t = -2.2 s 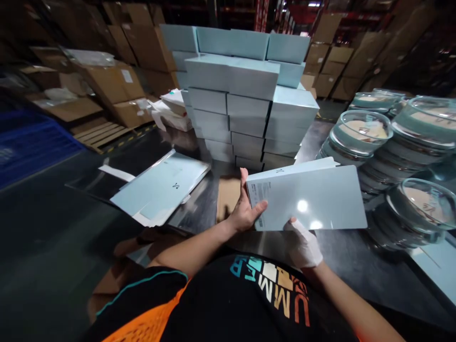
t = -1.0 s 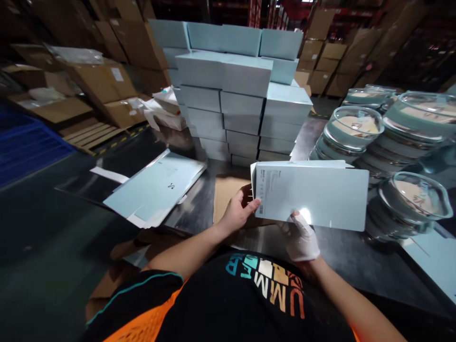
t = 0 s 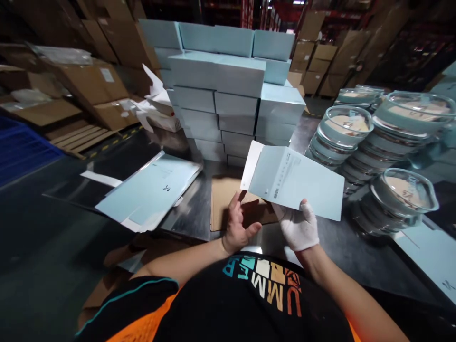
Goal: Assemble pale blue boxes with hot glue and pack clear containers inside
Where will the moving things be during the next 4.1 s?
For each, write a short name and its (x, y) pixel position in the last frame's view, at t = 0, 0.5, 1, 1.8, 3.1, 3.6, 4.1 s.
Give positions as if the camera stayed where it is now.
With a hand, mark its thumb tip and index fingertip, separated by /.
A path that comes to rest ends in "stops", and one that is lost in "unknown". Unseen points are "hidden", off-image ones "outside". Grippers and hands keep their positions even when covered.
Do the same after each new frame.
pale blue cardboard box: (298, 181) (265, 180) (269, 197) (271, 201) (265, 205) (297, 222) (294, 226)
left hand: (259, 224)/(239, 190) (247, 193)/(242, 178) (246, 208)/(253, 191) (249, 209)/(254, 190) (237, 189)/(245, 178) (273, 212)/(280, 197) (279, 221)/(288, 204)
right hand: (299, 196)/(296, 189) (249, 242)/(243, 243) (261, 195)/(254, 199) (267, 202)/(256, 198) unknown

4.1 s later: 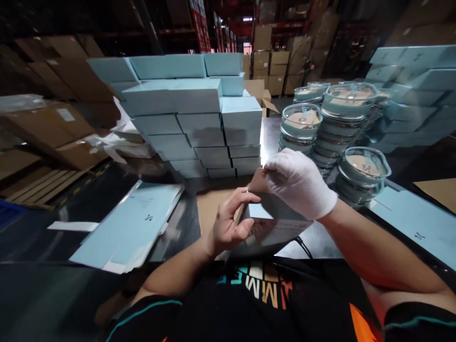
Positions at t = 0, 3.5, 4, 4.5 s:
pale blue cardboard box: (266, 220) (245, 212) (257, 212) (253, 215)
green hot glue gun: hidden (284, 209) (283, 226) (283, 226)
left hand: (253, 220)/(259, 202) (223, 202)/(219, 188) (240, 210)/(236, 193) (240, 212)/(240, 196)
right hand: (268, 167)/(262, 174) (286, 191)/(283, 204) (273, 182)/(270, 173) (274, 207)/(268, 193)

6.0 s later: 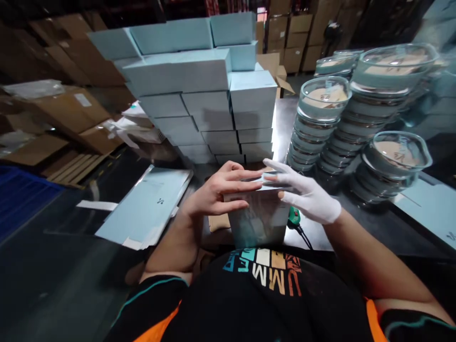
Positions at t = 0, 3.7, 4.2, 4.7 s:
pale blue cardboard box: (258, 211) (252, 206) (245, 205) (246, 211)
clear lidded container: (399, 156) (254, 199) (249, 193) hidden
left hand: (248, 205)/(263, 185) (242, 220)/(229, 193) (226, 215)/(230, 204) (230, 214)/(233, 202)
right hand: (275, 196)/(265, 179) (280, 220)/(291, 182) (261, 198)/(259, 185) unknown

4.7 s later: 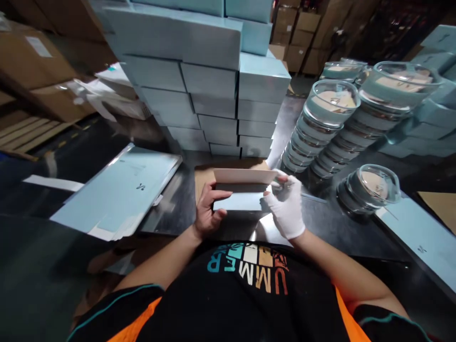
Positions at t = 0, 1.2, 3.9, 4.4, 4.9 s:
pale blue cardboard box: (242, 207) (242, 205) (246, 193) (246, 193) (236, 186)
green hot glue gun: (280, 207) (280, 207) (276, 192) (300, 177) (279, 192)
left hand: (226, 210)/(229, 196) (227, 212)/(228, 193) (244, 194)/(237, 179) (241, 193)/(234, 179) (223, 182)/(220, 170)

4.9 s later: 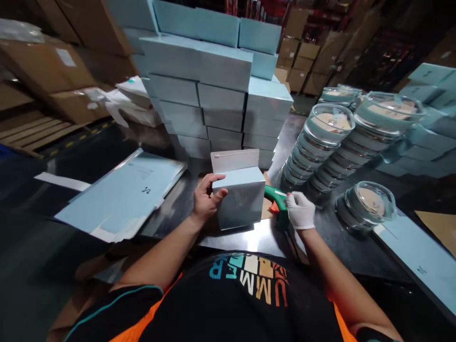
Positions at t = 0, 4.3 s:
pale blue cardboard box: (239, 195) (295, 71)
pale blue cardboard box: (124, 194) (259, 185)
left hand: (227, 190)/(224, 179) (235, 208)/(222, 182)
right hand: (283, 189)/(283, 191) (273, 178)/(263, 172)

